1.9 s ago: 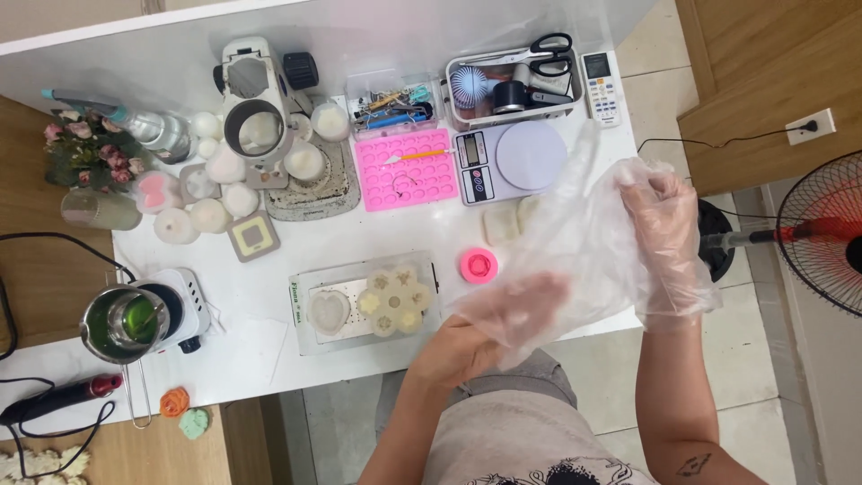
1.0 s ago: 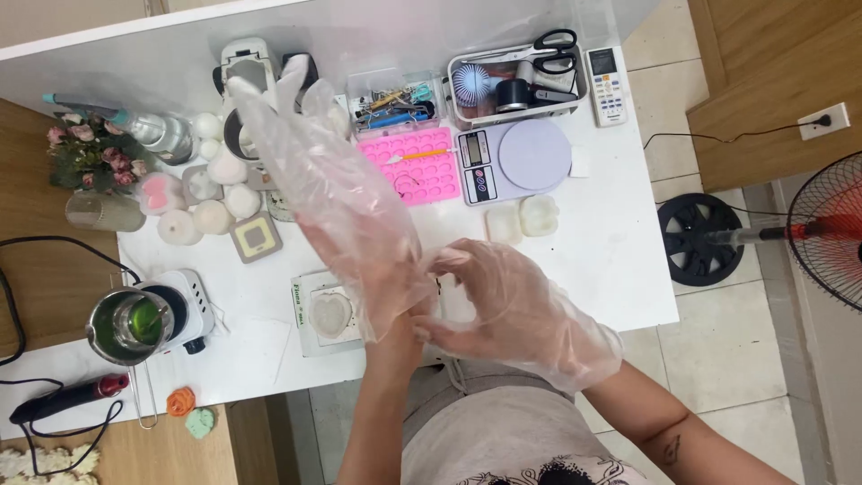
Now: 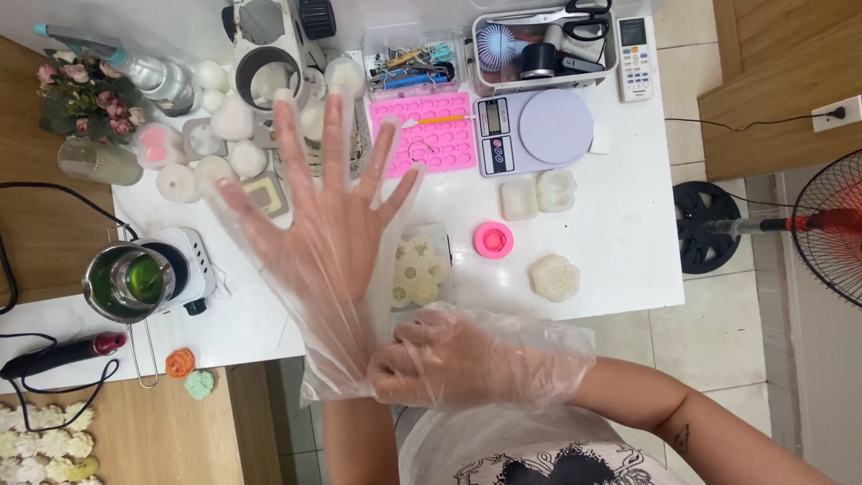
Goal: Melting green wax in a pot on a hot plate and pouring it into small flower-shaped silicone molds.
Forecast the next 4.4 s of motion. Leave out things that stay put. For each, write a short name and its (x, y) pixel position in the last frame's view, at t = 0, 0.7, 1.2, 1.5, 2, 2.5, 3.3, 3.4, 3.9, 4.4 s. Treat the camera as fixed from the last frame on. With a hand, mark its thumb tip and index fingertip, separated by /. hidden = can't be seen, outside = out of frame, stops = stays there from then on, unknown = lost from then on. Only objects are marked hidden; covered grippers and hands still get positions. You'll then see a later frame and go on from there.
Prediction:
yellow-handled craft knife: (435, 120) (435, 120) (420, 116) (423, 97) (422, 128) (417, 125) (427, 104) (435, 93) (455, 113) (442, 175)
small black wire loop: (422, 151) (422, 151) (422, 151) (422, 151) (422, 151) (422, 151) (424, 136) (428, 123) stops
left hand: (220, 185)/(285, 102) (114, 329)/(159, 286) (151, 270)/(196, 244) (183, 251)/(228, 230) (210, 212)/(251, 196) (213, 216)/(252, 200) (224, 210)/(261, 196) (220, 210)/(260, 197) (224, 201)/(265, 190) (389, 171)/(380, 181)
right hand: (390, 385)/(384, 376) (458, 129)/(468, 132) (420, 110)/(433, 105) (428, 89)/(435, 86) (411, 135)/(416, 122) (410, 138)/(417, 113) (418, 114)/(422, 112) (420, 107)/(423, 98) (440, 118)/(450, 116) (447, 172)/(452, 173)

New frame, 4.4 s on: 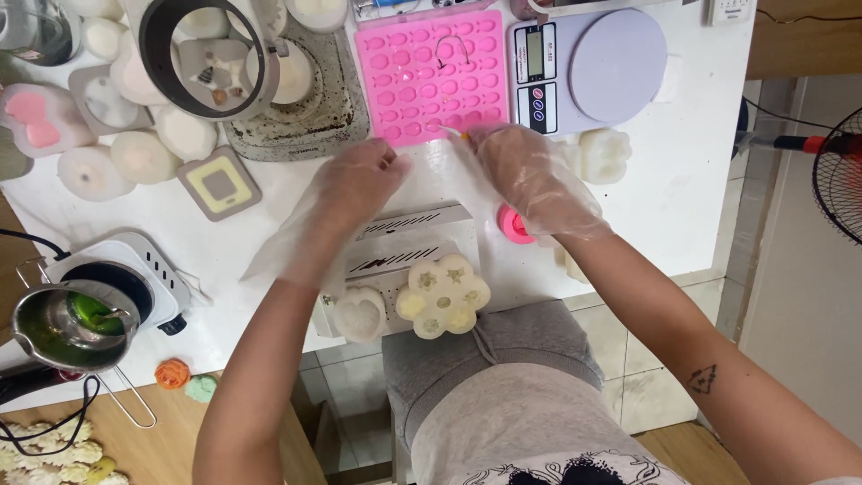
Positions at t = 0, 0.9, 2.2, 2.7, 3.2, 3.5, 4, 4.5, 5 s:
yellow-handled craft knife: (466, 137) (456, 137) (469, 199) (183, 427) (89, 380) (68, 400) (99, 465) (509, 167) (462, 108)
left hand: (407, 158)/(392, 166) (398, 122)/(394, 126) (356, 226)/(341, 227) outside (93, 414)/(157, 391) (117, 390)/(170, 378) (84, 424)/(135, 409) (158, 359)/(163, 349) (393, 156)/(367, 141)
right hand: (479, 143)/(483, 140) (447, 133)/(473, 138) (494, 200)/(478, 184) (240, 397)/(206, 375) (150, 359)/(103, 353) (154, 380)/(98, 364) (182, 431)/(139, 411) (529, 175)/(526, 153) (476, 119)/(465, 100)

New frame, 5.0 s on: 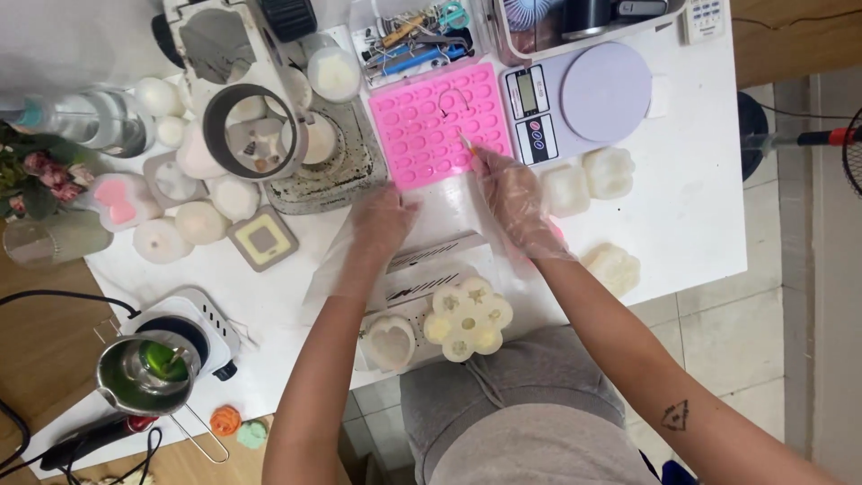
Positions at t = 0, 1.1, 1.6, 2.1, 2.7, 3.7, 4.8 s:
yellow-handled craft knife: (471, 151) (456, 155) (465, 157) (459, 159) (459, 146) (444, 152) (458, 168)
left hand: (415, 200)/(391, 191) (420, 193)/(399, 180) stops
right hand: (486, 158)/(474, 144) (467, 165)/(466, 151) (471, 168)/(469, 154) (468, 167)/(467, 152) (465, 156)/(464, 142) (451, 164)/(446, 149) (466, 175)/(466, 165)

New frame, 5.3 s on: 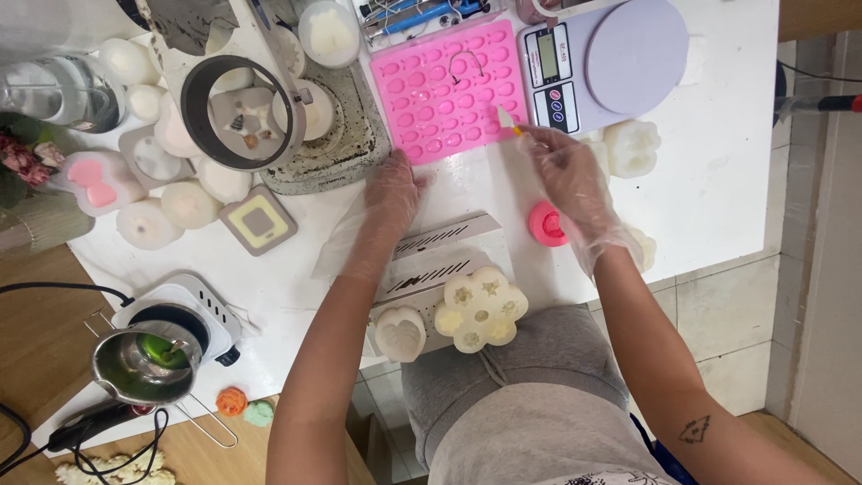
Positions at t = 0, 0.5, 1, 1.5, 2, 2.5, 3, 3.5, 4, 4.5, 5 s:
yellow-handled craft knife: (517, 131) (552, 134) (279, 314) (260, 295) (282, 315) (263, 318) (379, 333) (469, 90) (424, 79) (438, 96) (438, 96)
gold stirring spoon: (170, 350) (170, 350) (170, 350) (170, 350) (170, 350) (170, 350) (170, 350) (170, 350) (170, 350) (170, 350) (127, 389)
steel melting pot with wire handle: (146, 364) (146, 364) (146, 364) (157, 348) (152, 354) (151, 353) (150, 354) (142, 365) (142, 365) (142, 365) (142, 375)
left hand: (431, 176)/(400, 158) (399, 223)/(378, 212) (172, 473)/(155, 474) (206, 421)/(241, 409) (202, 424)/(231, 415) (208, 419)/(234, 411) (208, 417)/(237, 403) outside outside (202, 445)/(210, 429) (203, 435)/(229, 410)
right hand: (523, 144)/(521, 133) (543, 193)/(530, 182) (229, 428)/(210, 409) (236, 386)/(186, 382) (220, 426)/(194, 414) (185, 434)/(218, 417) (304, 478)/(319, 433) (462, 157)/(465, 139) (410, 170)/(406, 139) (181, 391)/(173, 342) (83, 418)/(107, 402)

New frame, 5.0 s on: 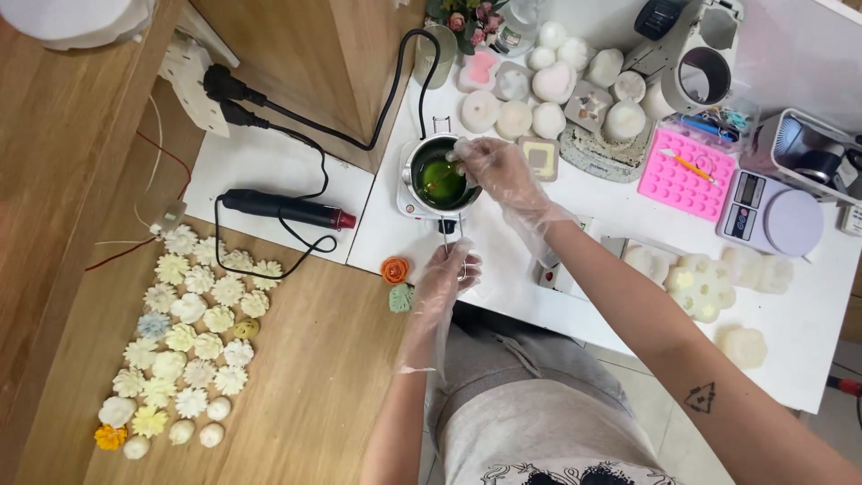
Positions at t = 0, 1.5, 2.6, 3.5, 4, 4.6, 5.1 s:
gold stirring spoon: (450, 168) (448, 158) (469, 167) (481, 187) (495, 179) (466, 167) (486, 180)
right hand: (468, 149)/(465, 157) (469, 157)/(457, 150) (482, 156)/(477, 158) (493, 178)/(491, 183) (524, 168)/(514, 176) (484, 157)/(480, 165) (516, 184)/(505, 185)

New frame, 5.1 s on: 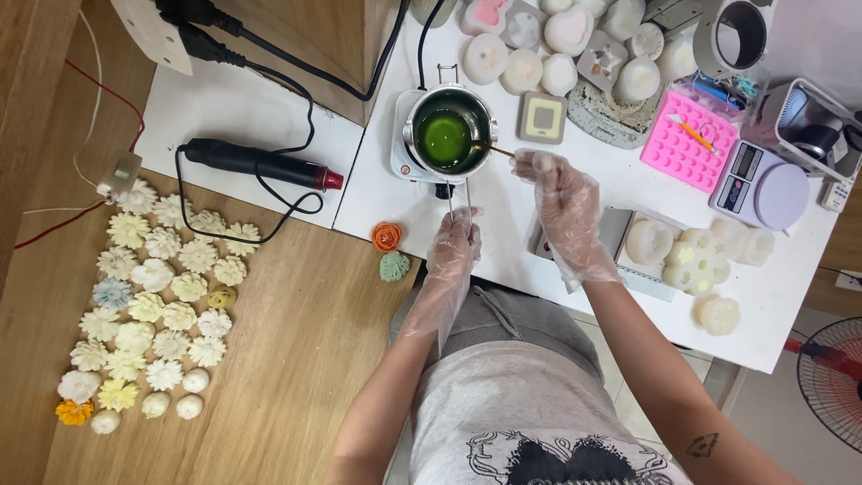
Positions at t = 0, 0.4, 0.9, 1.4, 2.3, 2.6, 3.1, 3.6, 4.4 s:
gold stirring spoon: (501, 151) (509, 162) (489, 156) (495, 156) (501, 142) (488, 137) (508, 122) stops
left hand: (463, 211)/(477, 213) (466, 209)/(478, 211) (466, 207)/(480, 210) (466, 213)/(478, 214) (462, 212)/(473, 215) (445, 205)/(462, 216) (424, 193)/(441, 202) (425, 199)/(443, 211) (429, 194)/(445, 210)
right hand: (542, 160)/(525, 159) (543, 188)/(527, 179) (520, 183)/(505, 173) (520, 179)/(507, 171) (515, 147)/(505, 141) (504, 125)/(496, 128) (532, 158)/(516, 161) (450, 181)/(442, 201) (446, 197)/(432, 200)

